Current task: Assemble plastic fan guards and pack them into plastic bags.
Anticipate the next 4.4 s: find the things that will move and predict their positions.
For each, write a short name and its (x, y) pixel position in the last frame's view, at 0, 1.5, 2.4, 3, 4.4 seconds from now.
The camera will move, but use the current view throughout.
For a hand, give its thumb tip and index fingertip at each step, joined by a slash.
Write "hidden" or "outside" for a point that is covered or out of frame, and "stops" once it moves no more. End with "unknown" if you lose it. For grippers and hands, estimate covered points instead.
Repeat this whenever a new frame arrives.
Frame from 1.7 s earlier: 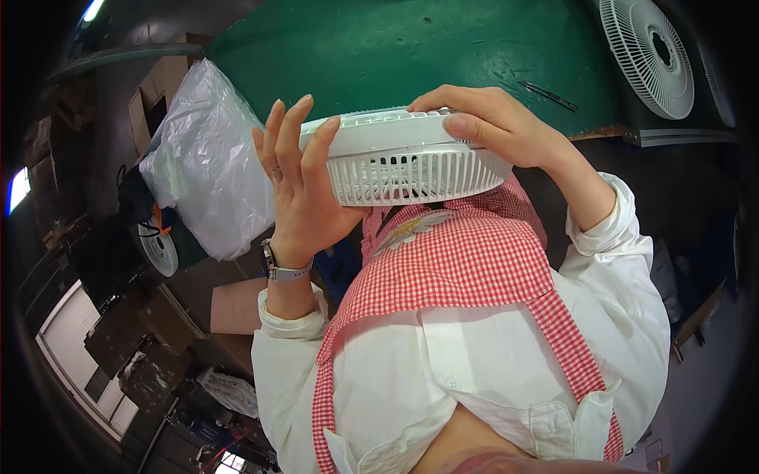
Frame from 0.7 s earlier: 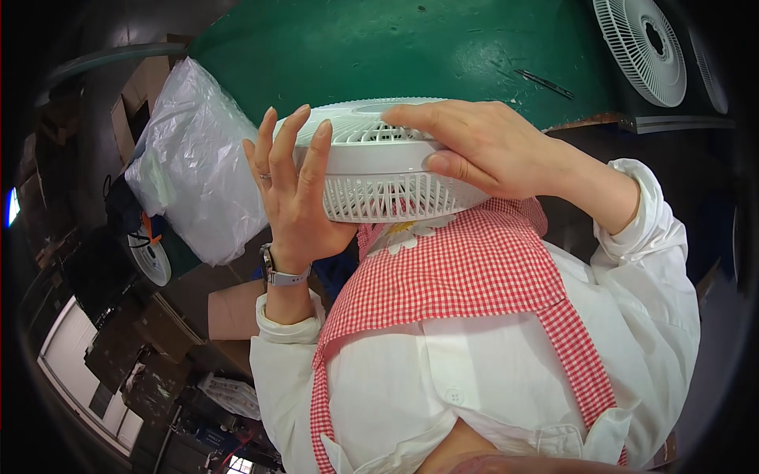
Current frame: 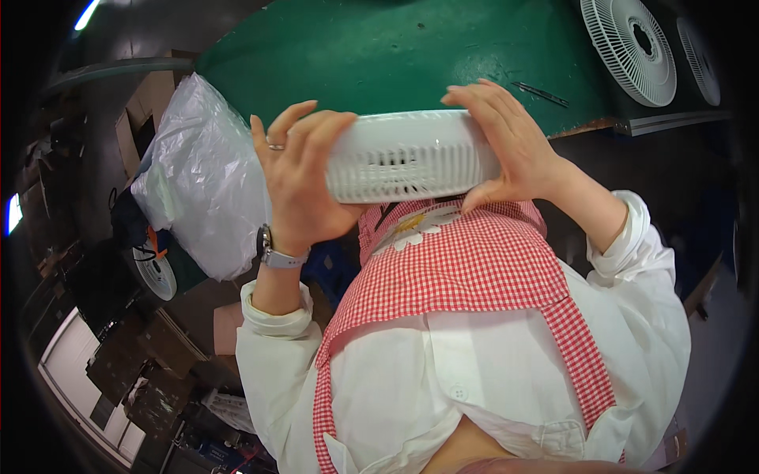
assembled white fan guard: (406, 156) (377, 145) (394, 141) (400, 152) (392, 160)
left hand: (380, 186)/(362, 123) (373, 179)/(324, 113) (404, 164)/(368, 104) (388, 182)/(347, 120) (359, 200)/(311, 143)
right hand: (459, 189)/(448, 101) (454, 141)/(413, 69) (430, 161)/(416, 113) (449, 165)/(439, 96) (454, 177)/(457, 109)

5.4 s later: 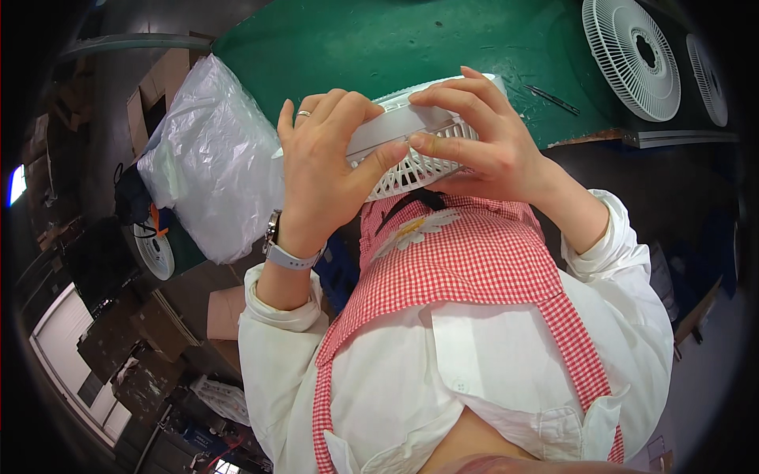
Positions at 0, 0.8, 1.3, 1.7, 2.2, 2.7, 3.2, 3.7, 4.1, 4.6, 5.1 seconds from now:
assembled white fan guard: (401, 136) (390, 123) (365, 95) (407, 93) (388, 102) stops
clear plastic bag: (213, 160) (213, 160) (213, 160) (213, 160) (213, 160) (213, 160) (209, 202) (204, 207) (197, 208) (193, 207) (196, 190)
left hand: (407, 150)/(373, 119) (344, 175)/(300, 110) (326, 135)/(268, 103) (271, 192)/(263, 189) (328, 221)/(327, 200) (268, 180)/(260, 177) (270, 196)/(264, 192) (251, 189)/(250, 191) (245, 185)/(240, 180) (231, 181)/(233, 177) (181, 227)/(176, 220)
right hand: (439, 180)/(413, 144) (466, 140)/(470, 41) (459, 89)/(456, 42) (464, 57)/(470, 45) (310, 170)/(312, 162) (291, 180)/(298, 179) (282, 184)/(293, 188) (259, 176)/(267, 170) (231, 180)/(253, 185) (225, 180)/(249, 182) (300, 95)/(291, 89)

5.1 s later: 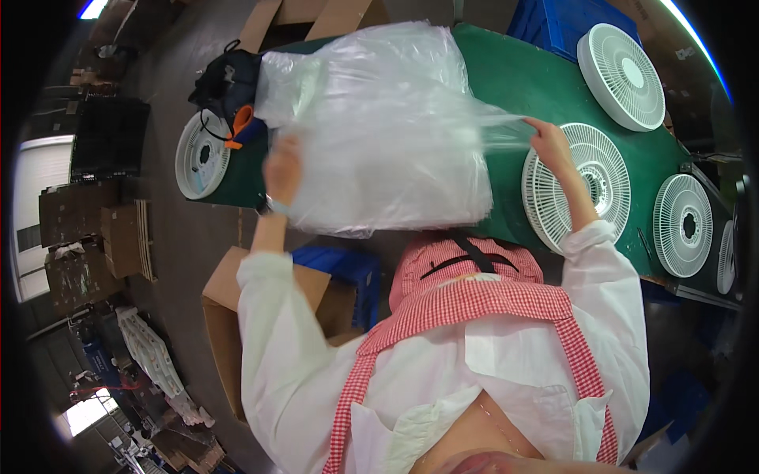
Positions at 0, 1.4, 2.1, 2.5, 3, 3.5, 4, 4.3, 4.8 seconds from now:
assembled white fan guard: (578, 188) (503, 257) (459, 92) (474, 104) (466, 114) (481, 143) (478, 141) (475, 142) (485, 128)
clear plastic bag: (385, 130) (440, 106) (448, 133) (474, 128) (464, 122) (484, 143) (482, 140) (477, 140) (477, 132)
left hand: (293, 152)/(295, 140) (403, 156)/(415, 118) (385, 240)/(394, 227) (455, 170)/(448, 181) (489, 198)/(484, 194) (491, 174)/(496, 151) (473, 149)/(474, 127) (435, 180)/(415, 173) (463, 164)/(424, 157)
right hand: (535, 138)/(527, 126) (626, 263)/(614, 254) (495, 183)/(488, 183) (514, 184)/(513, 181) (486, 186)/(488, 157) (496, 142)/(483, 143) (491, 161)/(481, 149) (470, 141)/(470, 141) (489, 133)/(486, 117)

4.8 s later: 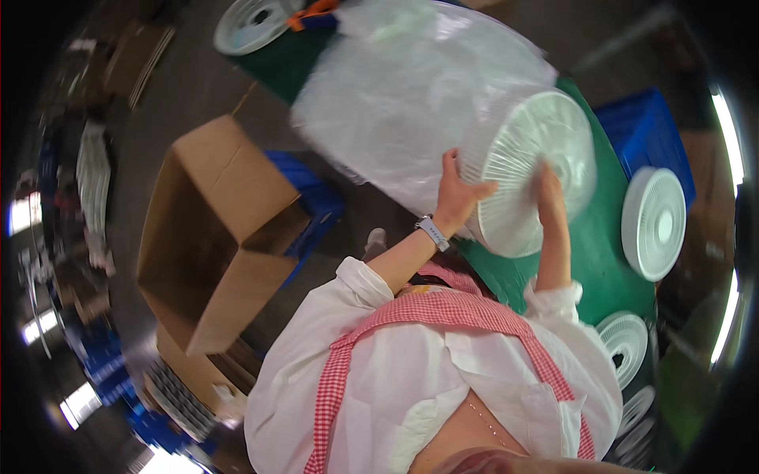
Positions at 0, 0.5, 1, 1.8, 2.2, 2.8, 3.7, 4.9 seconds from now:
assembled white fan guard: (528, 169) (186, 223) (200, 230) hidden hidden hidden hidden hidden
clear plastic bag: (524, 169) (170, 235) (195, 227) hidden hidden hidden hidden hidden
white rear fan grille: (619, 350) (619, 350) (619, 350) (619, 350) (619, 350) (605, 344) (555, 266) (576, 289)
left hand: (497, 186)/(464, 153) (189, 291)/(161, 287) (197, 234)/(183, 244) (251, 185)/(250, 178) (231, 152)/(225, 151) (574, 344)/(601, 345) (513, 255)/(526, 227) (526, 295)/(538, 270)
right hand: (529, 176)/(536, 162) (194, 223)/(205, 216) (214, 233)/(219, 225) (433, 360)/(432, 359) (534, 378)/(532, 374) (613, 367)/(614, 354) (567, 355)/(571, 355) (580, 354)/(584, 350)

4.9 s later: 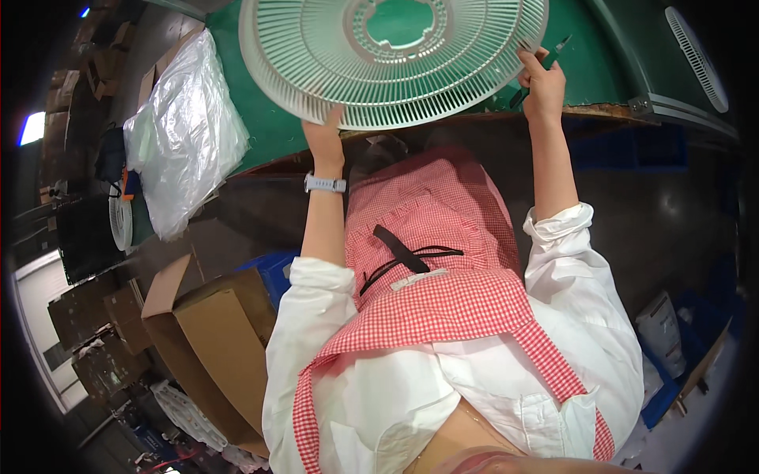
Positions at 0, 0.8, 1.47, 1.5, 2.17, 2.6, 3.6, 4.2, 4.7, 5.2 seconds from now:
white rear fan grille: (394, 33) (309, 102) (309, 109) (308, 109) (310, 111) (310, 111) (336, 97) (319, 110) (323, 104) (324, 104)
green utility knife: (543, 68) (367, 158) (359, 174) (359, 174) (356, 168) (353, 158) (351, 169) (370, 166) (365, 165) (370, 155)
left hand: (338, 107)/(309, 84) (215, 134)/(183, 92) (212, 129)/(217, 117) (212, 127)/(217, 116) (217, 118)/(197, 100) (223, 116)/(188, 90) (243, 97)/(199, 67) (257, 143)/(238, 123) (268, 124)/(250, 114) (243, 120)/(250, 105)
right hand: (525, 49)/(530, 45) (373, 156)/(364, 139) (360, 170)/(367, 161) (360, 170)/(367, 160) (359, 166)/(366, 156) (357, 156)/(365, 146) (347, 165)/(345, 156) (371, 167)/(371, 153) (367, 164)/(372, 153) (371, 156)/(377, 146)

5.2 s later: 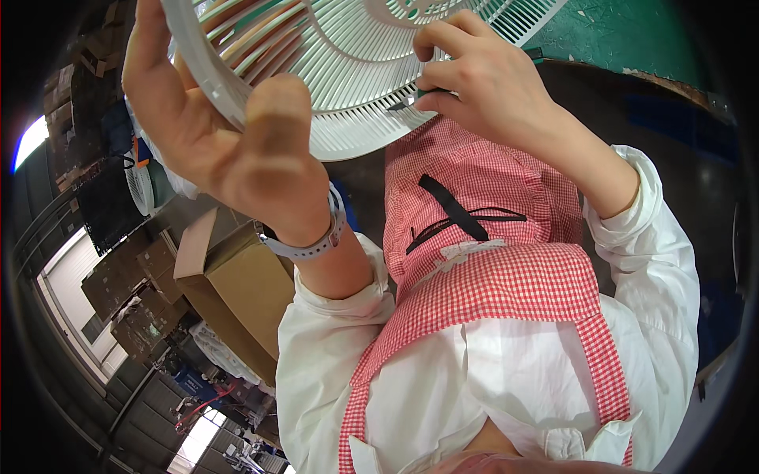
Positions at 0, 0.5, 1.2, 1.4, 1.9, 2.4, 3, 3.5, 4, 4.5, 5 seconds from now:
white rear fan grille: (365, 36) (366, 39) (368, 37) (363, 38) (359, 40) (368, 36) (366, 31) (369, 27) (349, 38) (357, 32) (360, 26)
green utility knife: (422, 95) (417, 101) (421, 94) (417, 90) (426, 103) (418, 90) (421, 100) (410, 93) (418, 100) (407, 87) (388, 89)
left hand: (233, 81)/(245, 53) (222, 78)/(215, 47) (238, 73)/(196, 34) (235, 71)/(183, 32) (242, 72)/(167, 32) (240, 69)/(155, 26) (180, 51)/(119, 37) (217, 39)/outside (200, 55)/(138, 19) (217, 47)/(148, 2) (218, 46)/(143, 6)
right hand: (430, 102)/(437, 89) (422, 102)/(428, 88) (429, 97)/(436, 83) (425, 89)/(433, 79) (430, 107)/(436, 92) (426, 94)/(438, 83) (424, 104)/(432, 88) (420, 95)/(428, 82) (422, 110)/(435, 92) (411, 90)/(428, 80) (395, 83)/(407, 71)

